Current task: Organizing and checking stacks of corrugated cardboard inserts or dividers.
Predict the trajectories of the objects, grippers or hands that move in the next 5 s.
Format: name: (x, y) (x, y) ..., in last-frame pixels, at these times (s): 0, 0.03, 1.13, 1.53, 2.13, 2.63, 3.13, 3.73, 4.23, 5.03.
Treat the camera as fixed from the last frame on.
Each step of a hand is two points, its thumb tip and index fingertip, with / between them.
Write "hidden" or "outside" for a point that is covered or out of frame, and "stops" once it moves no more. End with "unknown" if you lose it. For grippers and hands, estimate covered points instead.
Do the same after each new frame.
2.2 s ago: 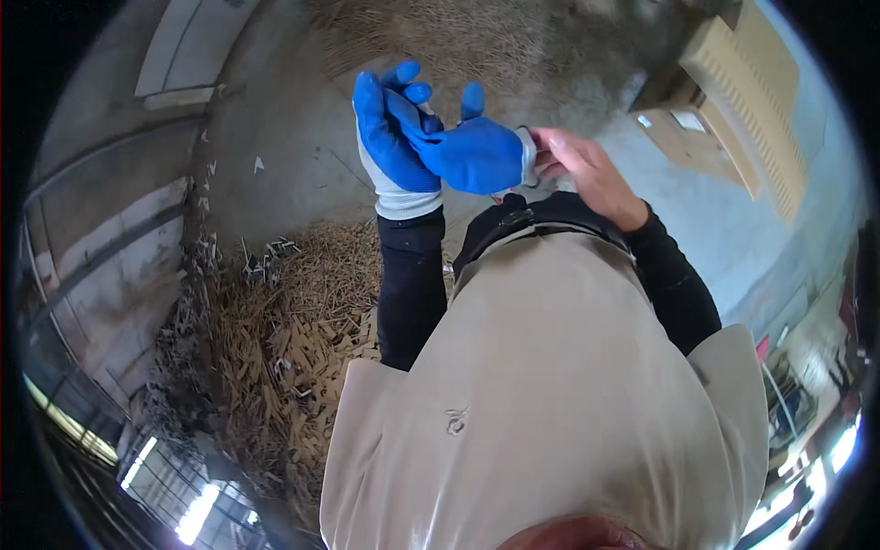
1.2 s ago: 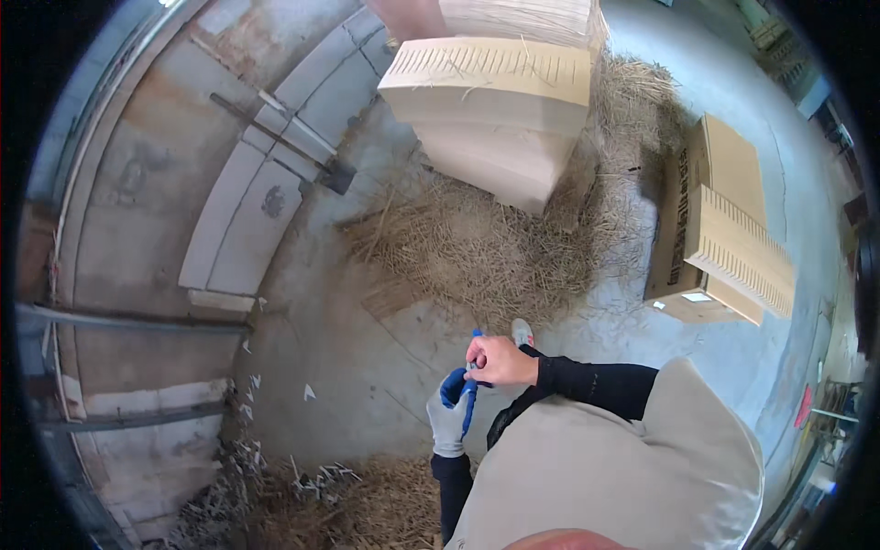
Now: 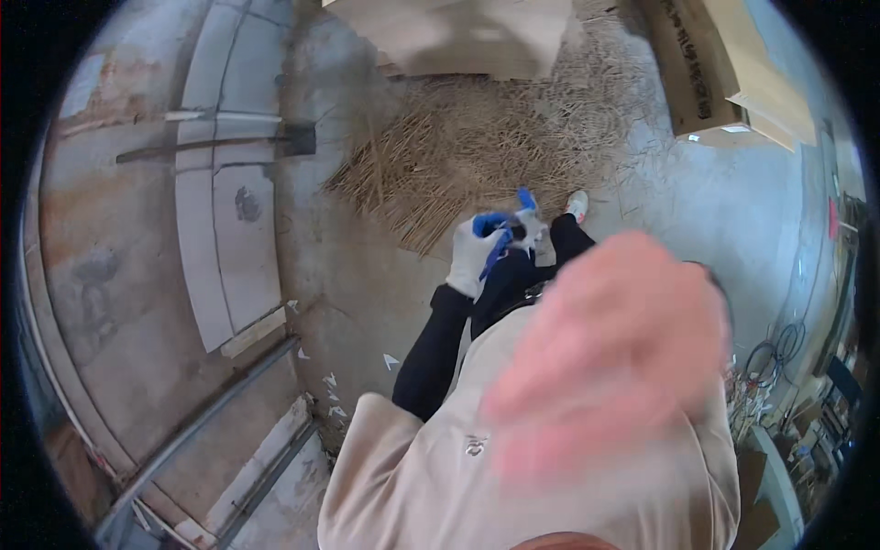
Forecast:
left hand: (508, 230)/(509, 221) (507, 227)/(508, 218) (509, 189)/(505, 173) (560, 218)/(560, 205) (580, 179)/(563, 180) (617, 188)/(603, 186) (686, 172)/(677, 159) (647, 64)/(637, 61) outside outside/(339, 1)
right hand: (544, 355)/(510, 328) (551, 418)/(502, 403) (528, 193)/(527, 194) (554, 184)/(556, 202) (561, 122)/(544, 108) (583, 154)/(573, 146) (681, 67)/(651, 44) outside outside outside

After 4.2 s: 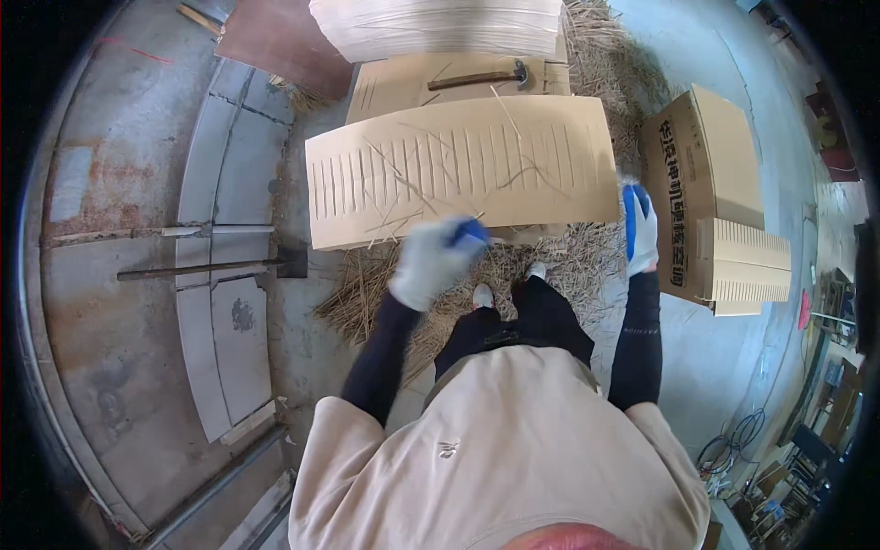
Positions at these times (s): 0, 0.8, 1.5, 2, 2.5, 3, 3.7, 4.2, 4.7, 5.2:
stack of slotted cardboard sheets: (461, 165) (456, 176) (456, 173) (461, 174) (461, 173) (457, 175) (441, 176) (463, 195) (464, 195) (478, 199)
left hand: (482, 240)/(479, 233) (332, 190)/(327, 196) (331, 188)/(328, 192) (330, 185)/(326, 190) (321, 187)/(317, 187) (310, 186)/(315, 188) (296, 191)/(307, 197) (309, 257)/(324, 255) (317, 262)/(333, 257) (330, 258)/(338, 247)
right hand: (629, 193)/(631, 184) (601, 159)/(599, 151) (595, 156)/(592, 151) (590, 153)/(590, 150) (589, 154)/(589, 152) (589, 152)/(588, 151) (520, 233)/(505, 225) (501, 229)/(499, 226) (508, 223)/(509, 216) (535, 236)/(545, 224)

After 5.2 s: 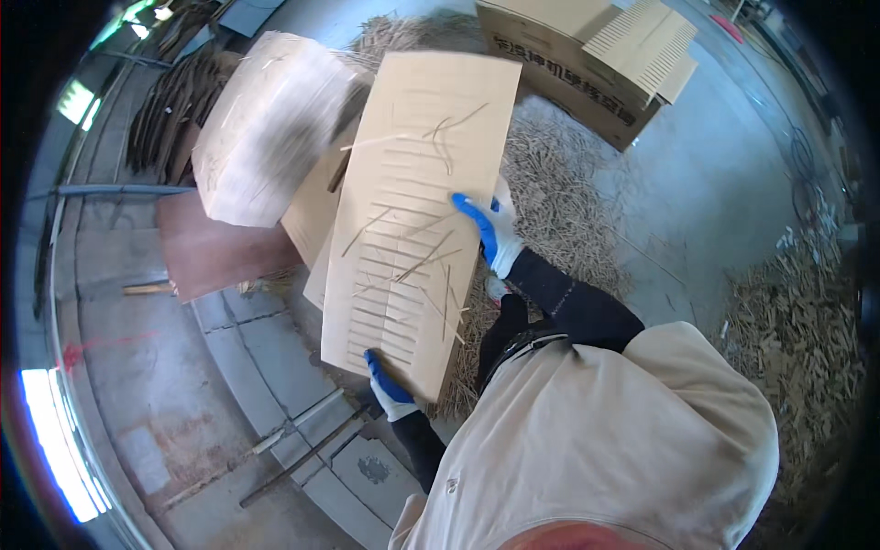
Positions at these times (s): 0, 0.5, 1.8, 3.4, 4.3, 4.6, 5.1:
stack of slotted cardboard sheets: (415, 220) (318, 129) (300, 112) (342, 182) (255, 110) (227, 136) (187, 157)
left hand: (369, 355)/(372, 345) (228, 306)/(192, 296) (249, 194)/(217, 176) (208, 210)/(187, 191) (250, 208)/(211, 185) (243, 221)/(203, 188) (126, 231)/(86, 198)
right hand: (460, 197)/(462, 184) (401, 54)/(405, 23) (415, 91)/(388, 46) unknown

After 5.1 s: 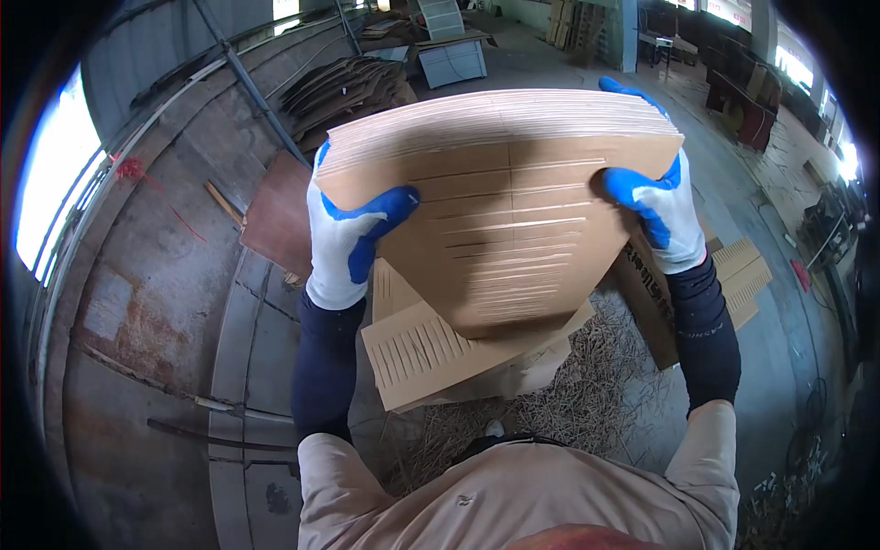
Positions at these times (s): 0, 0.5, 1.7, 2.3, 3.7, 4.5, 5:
stack of slotted cardboard sheets: (506, 213) (508, 227) (508, 227) (520, 234) (532, 217) (542, 202) (525, 181)
left hand: (416, 196)/(377, 121) (411, 204)/(385, 153) (412, 192)/(393, 143) (442, 177)/(399, 147) (490, 288)/(468, 255) (507, 310)/(474, 276) (477, 274)/(463, 247)
right hand: (614, 171)/(624, 88) (619, 178)/(622, 88) (602, 165)/(624, 89) (607, 180)/(641, 108) (581, 291)/(585, 262) (553, 315)/(575, 283) (574, 267)/(583, 240)

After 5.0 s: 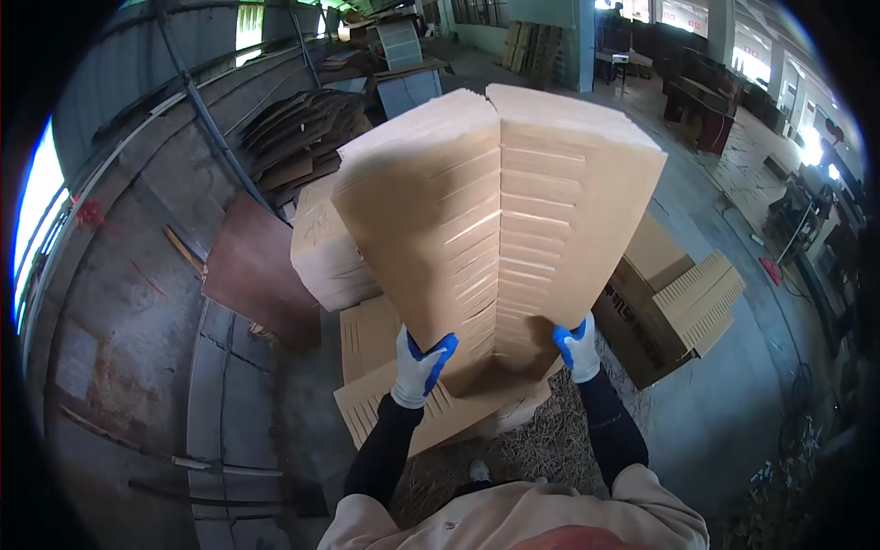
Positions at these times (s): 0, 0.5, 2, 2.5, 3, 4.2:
stack of slotted cardboard sheets: (498, 234) (510, 256) (469, 247) (481, 254) (484, 250) (502, 219)
left hand: (453, 340)/(435, 311) (436, 302)/(428, 265) (409, 327)/(397, 290) (411, 317)/(390, 282) (419, 314)/(406, 277) (397, 184)/(416, 135)
right hand: (555, 322)/(560, 289) (577, 307)/(576, 286) (563, 307)/(566, 233) (560, 311)/(565, 242) (554, 300)/(563, 241) (584, 247)/(588, 210)

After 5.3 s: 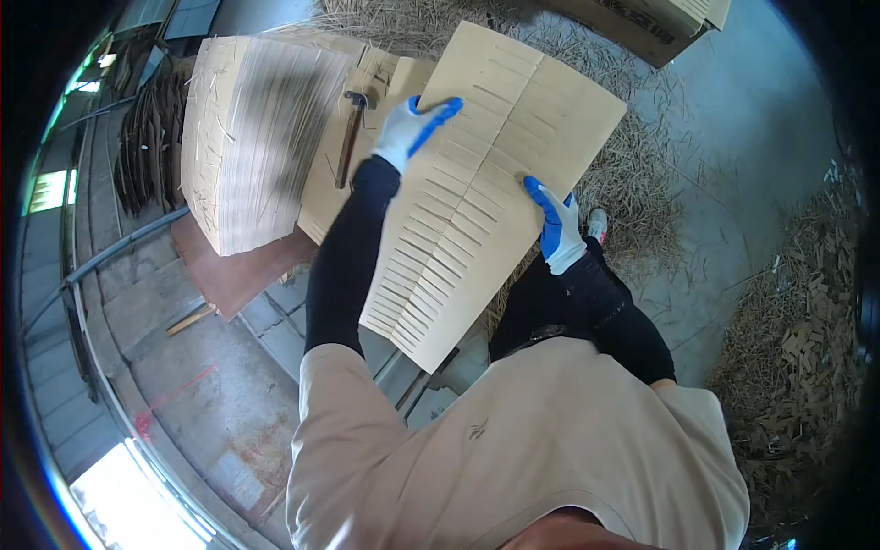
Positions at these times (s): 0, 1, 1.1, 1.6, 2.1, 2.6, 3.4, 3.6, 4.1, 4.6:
stack of slotted cardboard sheets: (474, 186) (494, 194) (494, 195) (481, 179) (491, 183) (472, 185) (465, 219) (468, 221) (478, 232) (472, 246)
left hand: (456, 116)/(428, 102) (471, 126)/(430, 115) (473, 125)/(431, 113) (449, 121)/(412, 111) (465, 124)/(426, 110) (458, 100)/(413, 94) (402, 220)/(390, 195) (405, 210)/(397, 200) (414, 235)/(400, 226) (422, 207)/(397, 211)
right hand: (534, 186)/(538, 167) (600, 175)/(577, 174) (599, 171)/(573, 162) (606, 159)/(581, 146) (614, 119)/(586, 113) (575, 173)/(560, 177) (523, 216)/(523, 199) (528, 212)/(528, 195) (528, 207)/(528, 191) (542, 207)/(535, 205)

